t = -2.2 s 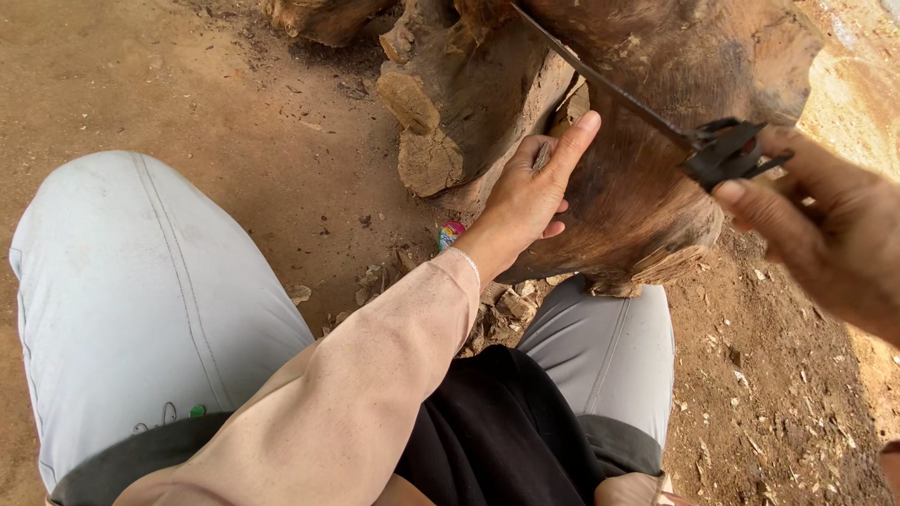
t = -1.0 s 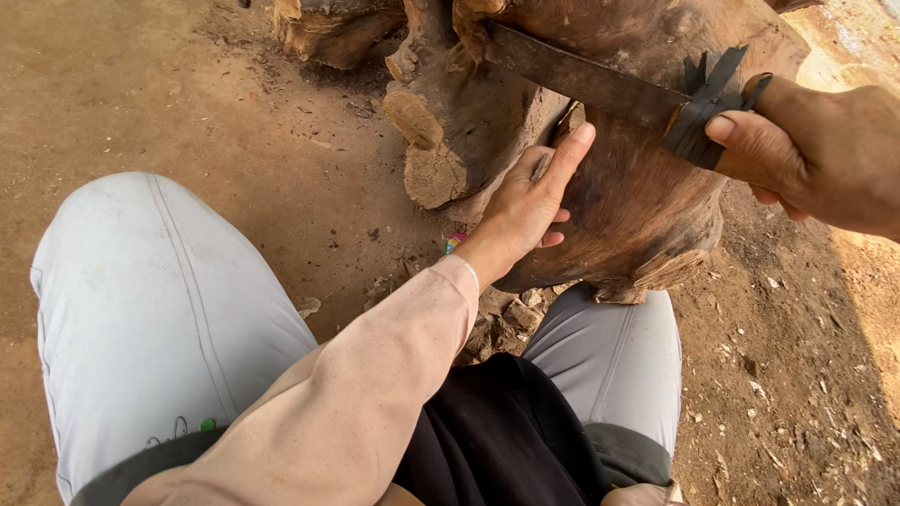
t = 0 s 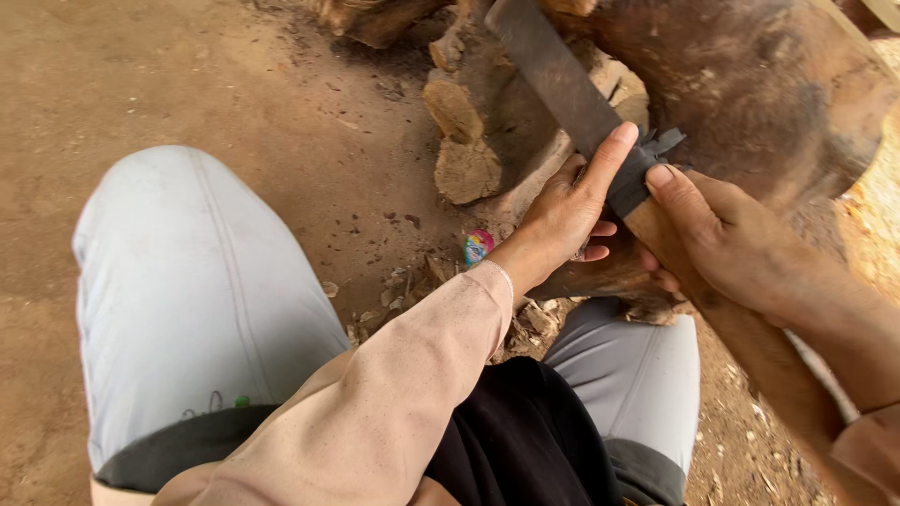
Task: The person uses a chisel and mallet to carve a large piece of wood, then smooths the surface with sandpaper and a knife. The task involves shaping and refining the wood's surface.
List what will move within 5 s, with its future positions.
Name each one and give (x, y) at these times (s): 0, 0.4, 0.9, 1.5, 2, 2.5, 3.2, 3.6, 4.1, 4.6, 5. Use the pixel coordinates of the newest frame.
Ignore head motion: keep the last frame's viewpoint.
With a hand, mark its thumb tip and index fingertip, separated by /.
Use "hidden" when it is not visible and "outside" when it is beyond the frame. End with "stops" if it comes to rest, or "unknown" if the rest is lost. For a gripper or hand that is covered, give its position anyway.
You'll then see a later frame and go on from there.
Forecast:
long knife with wooden handle and black rubber wrap: (633, 180) (738, 260) (730, 280) (709, 252) (717, 263) (717, 260) (724, 209) (697, 235) (683, 389) (663, 367) (660, 390)
small folded piece of sandpaper: (578, 174) (607, 223) (611, 227) (584, 221) (591, 218) (593, 224) (590, 218) (589, 217) (606, 247) (606, 243) (604, 253)
left hand: (631, 136)/(619, 176) (671, 210)/(630, 238) (679, 228)/(627, 239) (628, 214)/(615, 223) (645, 207)/(621, 223) (642, 209)/(625, 226) (638, 204)/(620, 221) (639, 200)/(622, 220) (679, 250)/(627, 253) (678, 255)/(629, 254) (675, 272)/(627, 261)
right hand: (659, 183)/(655, 242) (742, 289)/(745, 317) (733, 323)/(757, 332) (712, 306)/(743, 331) (721, 320)/(759, 339) (716, 308)/(756, 328) (724, 267)/(769, 283) (688, 281)/(715, 282) (700, 410)/(664, 435) (696, 409)/(641, 423) (690, 429)/(641, 432)

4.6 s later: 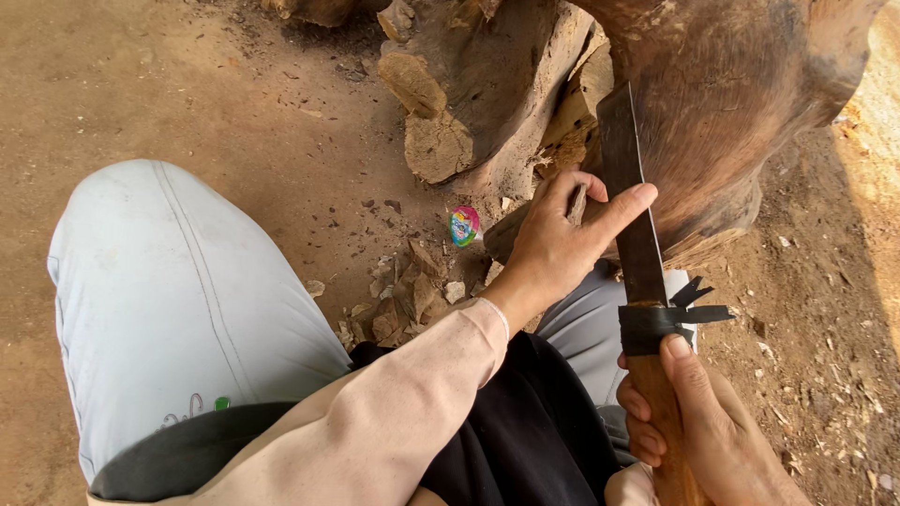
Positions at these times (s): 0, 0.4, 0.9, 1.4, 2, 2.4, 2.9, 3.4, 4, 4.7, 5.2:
long knife with wooden handle and black rubber wrap: (650, 323) (648, 348) (658, 355) (642, 333) (654, 332) (678, 329) (670, 299) (683, 293) (691, 246) (681, 386) (650, 335)
small folded piece of sandpaper: (577, 204) (575, 214) (573, 218) (568, 210) (560, 212) (583, 198) (575, 179) (579, 169) (566, 151) (580, 232) (564, 213)
left hand: (649, 207)/(604, 212) (648, 225)/(602, 219) (642, 218)/(599, 216) (644, 213)/(585, 215) (645, 197)/(574, 202) (677, 193)/(590, 191) (661, 180)/(587, 182) (678, 172)/(589, 168) (655, 141)/(570, 152) (667, 244)/(582, 231) (646, 218)/(578, 220)
right hand: (688, 361)/(636, 380) (683, 381)/(637, 390) (678, 356)/(635, 366) (665, 365)/(627, 386) (665, 339)/(636, 367) (696, 340)/(654, 358) (696, 329)/(653, 354) (717, 309)/(672, 338) (713, 282)/(695, 315) (723, 402)/(654, 407) (686, 356)/(637, 377)

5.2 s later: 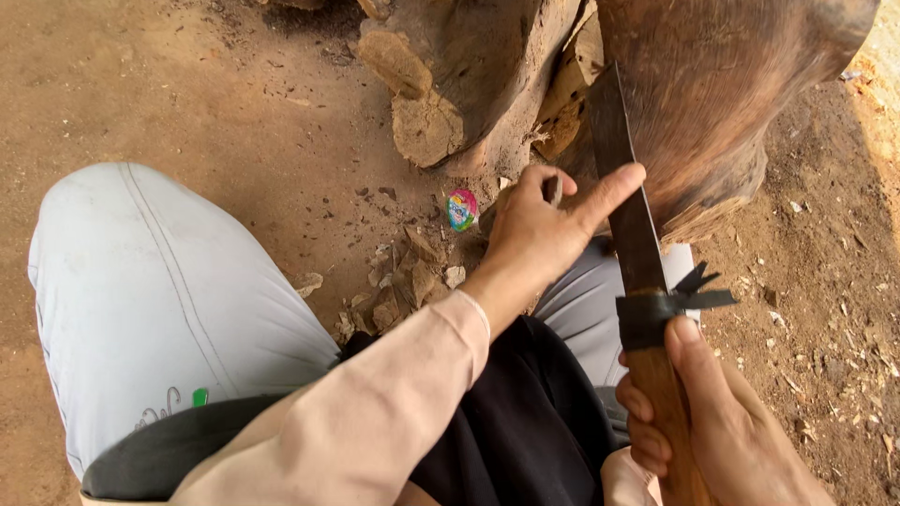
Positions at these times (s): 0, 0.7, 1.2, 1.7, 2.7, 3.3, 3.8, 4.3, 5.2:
long knife with wooden handle and black rubber wrap: (647, 313) (644, 299) (663, 308) (707, 330) (677, 293) (631, 267) (656, 299) (648, 324) (647, 291)
small folded piece of sandpaper: (553, 190) (556, 170) (568, 171) (591, 171) (566, 147) (538, 153) (558, 168) (563, 186) (559, 168)
left hand: (638, 191)/(570, 197) (644, 169)/(576, 179) (651, 167)/(578, 165) (698, 188)/(592, 165) (674, 161)/(576, 145) (624, 144)/(566, 165) (635, 151)/(579, 167) (650, 193)/(584, 187) (657, 185)/(581, 170)
right hand: (685, 334)/(636, 356) (689, 337)/(638, 360) (701, 322)/(656, 358) (735, 331)/(686, 366) (714, 308)/(666, 348) (659, 304)/(629, 343) (673, 301)/(638, 338) (667, 314)/(617, 342) (672, 254)/(618, 304)

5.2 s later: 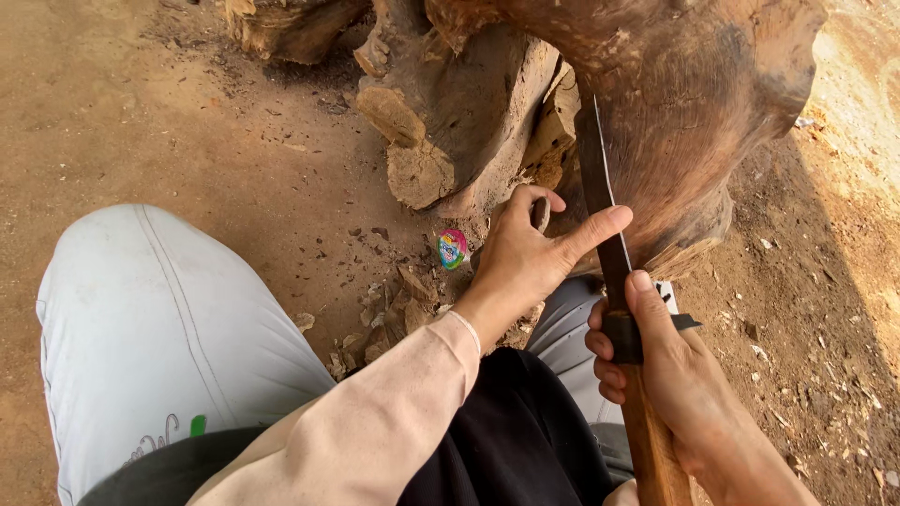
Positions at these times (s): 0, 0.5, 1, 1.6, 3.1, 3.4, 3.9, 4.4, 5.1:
long knife with wooden handle and black rubber wrap: (626, 326) (638, 332) (634, 319) (677, 258) (682, 390) (677, 376) (660, 341) (669, 344) (737, 367)
small folded piece of sandpaper: (540, 214) (548, 212) (546, 212) (545, 157) (568, 249) (570, 243) (555, 222) (565, 224) (602, 222)
left hand: (627, 230)/(561, 214) (630, 217)/(563, 203) (622, 209)/(558, 201) (625, 162)/(558, 156) (646, 247)/(585, 244) (643, 232)/(586, 236) (639, 218)/(580, 228) (635, 211)/(583, 223) (704, 243)/(602, 216)
right hand: (647, 292)/(600, 340) (647, 265)/(604, 326) (638, 252)/(602, 318) (665, 229)/(654, 291) (684, 323)/(639, 372) (689, 315)/(639, 356) (690, 309)/(643, 354) (685, 293)/(628, 334) (748, 319)/(695, 346)

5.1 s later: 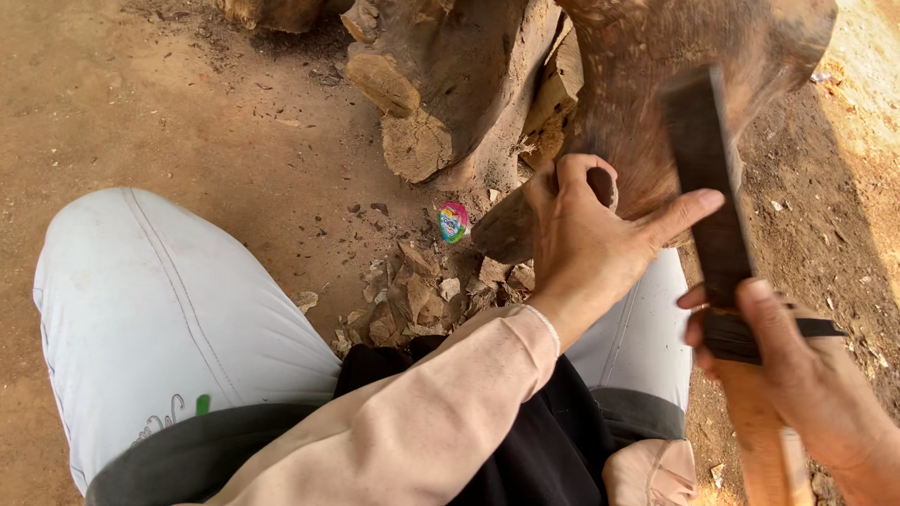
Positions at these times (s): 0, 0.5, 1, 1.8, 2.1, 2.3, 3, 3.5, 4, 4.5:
long knife with wooden handle and black rubber wrap: (737, 327) (743, 273) (728, 250) (774, 216) (782, 203) (768, 194) (824, 232) (775, 234) (814, 207) (775, 189)
small folded piece of sandpaper: (602, 187) (586, 164) (578, 164) (573, 149) (573, 152) (570, 156) (573, 152) (574, 159) (574, 156) (574, 171)
left hand: (704, 205)/(602, 182) (683, 164)/(588, 155) (679, 157)/(583, 155) (666, 137)/(581, 144) (662, 140)/(585, 155) (658, 137)/(591, 164) (660, 136)/(588, 154) (660, 132)/(591, 165) (659, 140)/(589, 157) (655, 161)/(591, 168)
right hand: (750, 280)/(696, 309) (740, 221)/(703, 273) (725, 213)/(706, 264) (774, 148)/(742, 198) (773, 149)/(750, 203) (761, 160)/(746, 211) (824, 123)/(764, 227) (794, 160)/(731, 246) (789, 129)/(768, 187) (762, 163)/(768, 216)

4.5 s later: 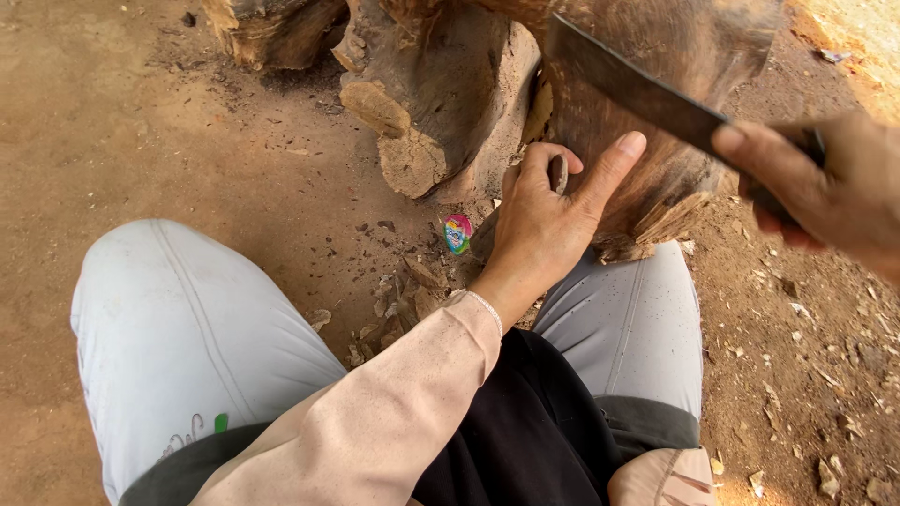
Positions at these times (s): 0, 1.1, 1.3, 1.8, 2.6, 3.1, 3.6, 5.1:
long knife with wooden handle and black rubber wrap: (776, 176) (675, 346) (635, 304) (608, 294) (615, 347) (633, 390) (662, 415) (759, 373)
small folded piece of sandpaper: (558, 173) (525, 187) (516, 195) (492, 217) (536, 223) (610, 241) (638, 276) (692, 265)
left hand: (633, 157)/(579, 169) (601, 183)/(544, 182) (598, 198)/(529, 184) (564, 211)/(499, 209) (591, 225)/(543, 228) (660, 261)/(617, 247) (672, 295)/(653, 265) (741, 278)/(664, 174)
right hand: (758, 150)/(773, 204) (653, 292)/(655, 358) (624, 261)/(621, 321) (588, 248)/(589, 311) (621, 304)/(590, 352) (661, 347)/(587, 363) (695, 360)/(622, 401) (813, 321)/(744, 349)

